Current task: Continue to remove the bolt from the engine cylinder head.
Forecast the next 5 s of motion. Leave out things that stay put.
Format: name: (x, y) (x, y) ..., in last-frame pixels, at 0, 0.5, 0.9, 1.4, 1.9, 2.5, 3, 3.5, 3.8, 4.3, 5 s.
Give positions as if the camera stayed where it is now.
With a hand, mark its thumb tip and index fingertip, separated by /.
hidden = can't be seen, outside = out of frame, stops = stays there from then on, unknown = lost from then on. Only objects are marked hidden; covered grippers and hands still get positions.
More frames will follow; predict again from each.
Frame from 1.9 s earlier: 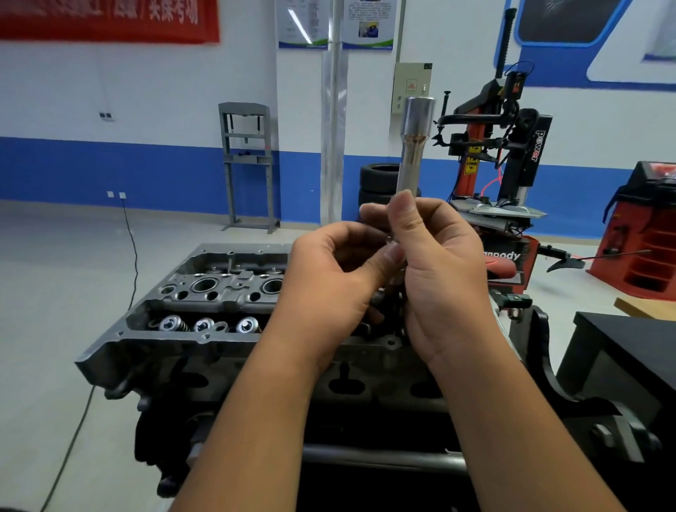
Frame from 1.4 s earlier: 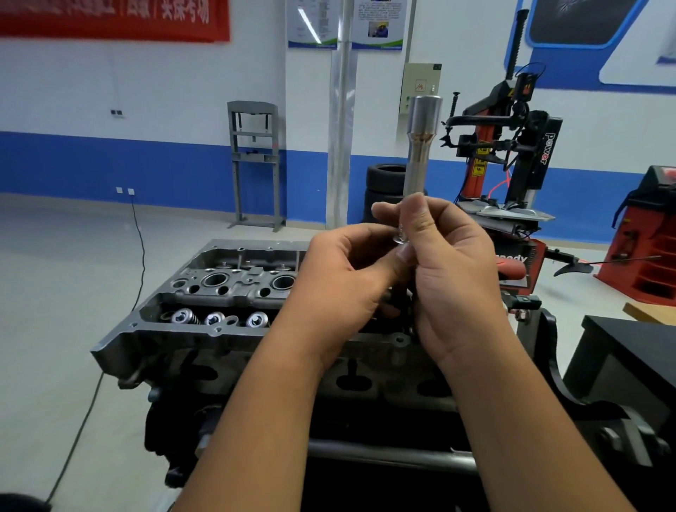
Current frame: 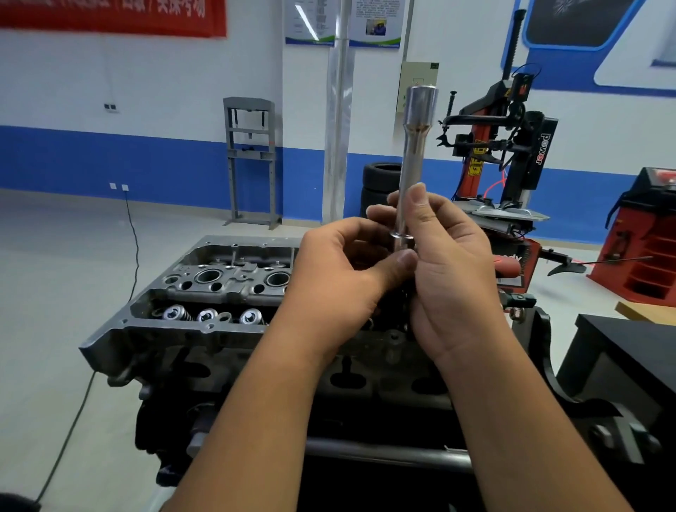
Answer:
left hand: (410, 258)/(405, 240) (410, 257)/(402, 243) (410, 252)/(404, 241) (408, 250)/(425, 234) (408, 255)/(411, 239) (407, 257)/(405, 241) (415, 245)/(403, 231) (403, 247)/(399, 234) (409, 248)/(407, 233) (408, 249)/(398, 235) (403, 258)/(401, 239)

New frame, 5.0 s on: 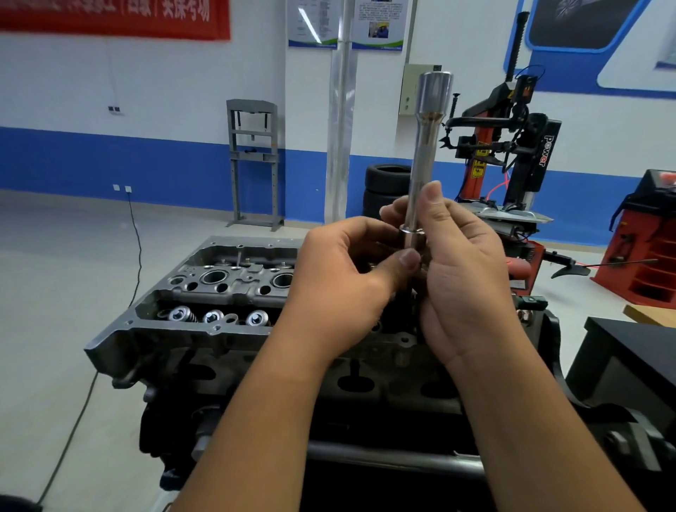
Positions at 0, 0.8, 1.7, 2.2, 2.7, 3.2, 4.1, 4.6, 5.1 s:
chrome extension bar with bit socket: (420, 171) (428, 171) (425, 169) (426, 168) (431, 168) (430, 167) (434, 164) (439, 165) (425, 164)
left hand: (414, 259)/(413, 239) (422, 262)/(416, 241) (414, 251)/(422, 226) (417, 254)/(421, 229) (422, 253)/(411, 232) (423, 254)/(432, 223) (430, 259)/(420, 230) (432, 259)/(427, 224) (426, 262)/(426, 231)
right hand: (422, 191)/(395, 212) (418, 189)/(399, 207) (428, 190)/(401, 209) (425, 190)/(397, 206) (416, 193)/(402, 211) (438, 185)/(398, 214) (426, 189)/(406, 205) (439, 184)/(402, 209) (431, 188)/(398, 209)

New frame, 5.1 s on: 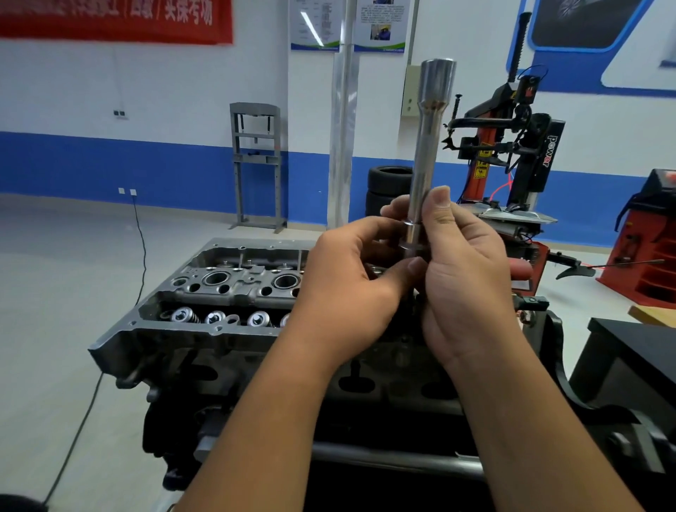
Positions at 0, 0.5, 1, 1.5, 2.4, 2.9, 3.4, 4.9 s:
left hand: (426, 262)/(425, 232) (410, 244)/(416, 233) (417, 257)/(409, 232) (412, 251)/(408, 230) (429, 248)/(418, 230) (423, 249)/(412, 226) (419, 251)/(410, 229) (401, 244)/(416, 225)
right hand: (430, 189)/(397, 210) (418, 193)/(395, 212) (404, 200)/(402, 211) (404, 203)/(404, 210) (416, 193)/(409, 206) (413, 193)/(404, 206) (409, 196)/(402, 211) (427, 193)/(395, 209)

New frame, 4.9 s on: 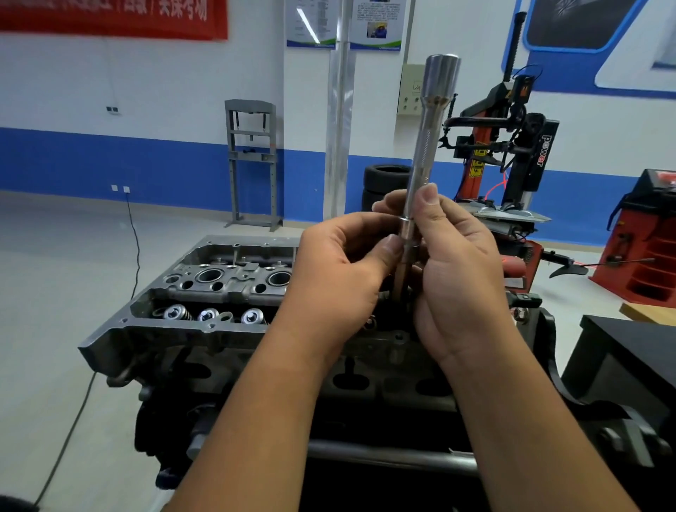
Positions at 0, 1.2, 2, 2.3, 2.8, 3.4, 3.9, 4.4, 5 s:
chrome extension bar with bit socket: (421, 163) (420, 162) (401, 163) (404, 164) (426, 162) (434, 164) (424, 165) (413, 166) (417, 167)
left hand: (395, 241)/(410, 222) (415, 242)/(405, 223) (411, 248)/(397, 234) (397, 235)/(418, 219) (417, 253)/(422, 225) (428, 267)/(427, 225) (425, 269)/(415, 253) (412, 287)/(408, 270) (412, 287)/(402, 263)
right hand: (422, 190)/(389, 206) (408, 191)/(400, 206) (393, 197)/(394, 209) (398, 198)/(384, 211) (406, 194)/(397, 207) (422, 185)/(403, 211) (417, 186)/(406, 206) (404, 194)/(415, 207) (411, 186)/(411, 196)

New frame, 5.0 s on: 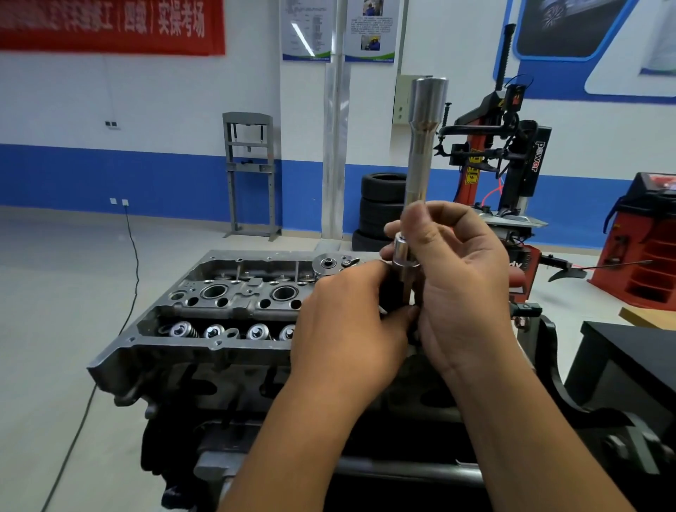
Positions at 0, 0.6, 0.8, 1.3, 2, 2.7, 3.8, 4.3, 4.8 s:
chrome extension bar with bit socket: (416, 185) (428, 187) (409, 187) (399, 189) (422, 187) stops
left hand: (414, 300)/(404, 277) (426, 283)/(416, 265) (416, 292)/(417, 277) (417, 288)/(412, 271) (426, 284)/(420, 270) (425, 285)/(418, 275) (425, 287)/(416, 274) (422, 282)/(420, 267) (423, 287)/(427, 263)
right hand: (411, 205)/(411, 213) (408, 211)/(413, 219) (417, 207)/(402, 214) (410, 216)/(399, 212) (412, 208)/(409, 218) (413, 201)/(397, 218) (415, 202)/(407, 223) (415, 198)/(397, 221) (415, 199)/(395, 222)

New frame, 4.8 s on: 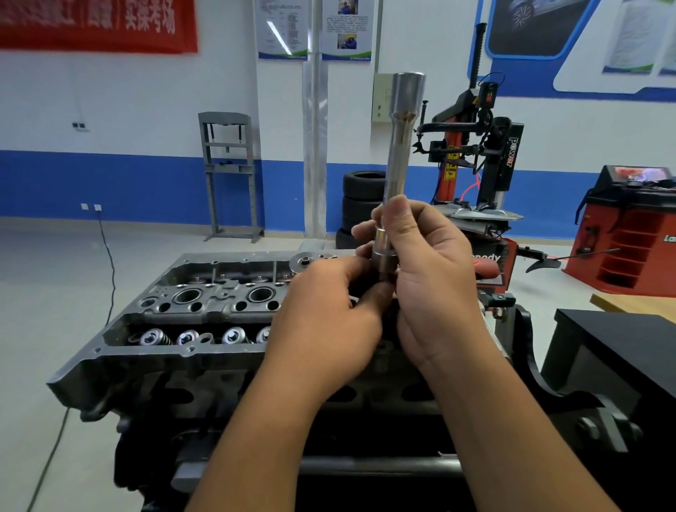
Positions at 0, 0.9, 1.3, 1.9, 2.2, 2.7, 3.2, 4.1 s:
left hand: (398, 281)/(403, 257) (389, 283)/(393, 259) (395, 274)/(394, 265) (397, 281)/(395, 261) (394, 285)/(387, 269) (398, 284)/(397, 271) (402, 280)/(392, 262) (402, 278)/(390, 266)
right hand: (386, 194)/(368, 218) (383, 200)/(369, 219) (383, 204)/(386, 209) (395, 199)/(385, 210) (382, 211)/(386, 213) (385, 207)/(383, 210) (394, 197)/(392, 205) (376, 206)/(380, 202)

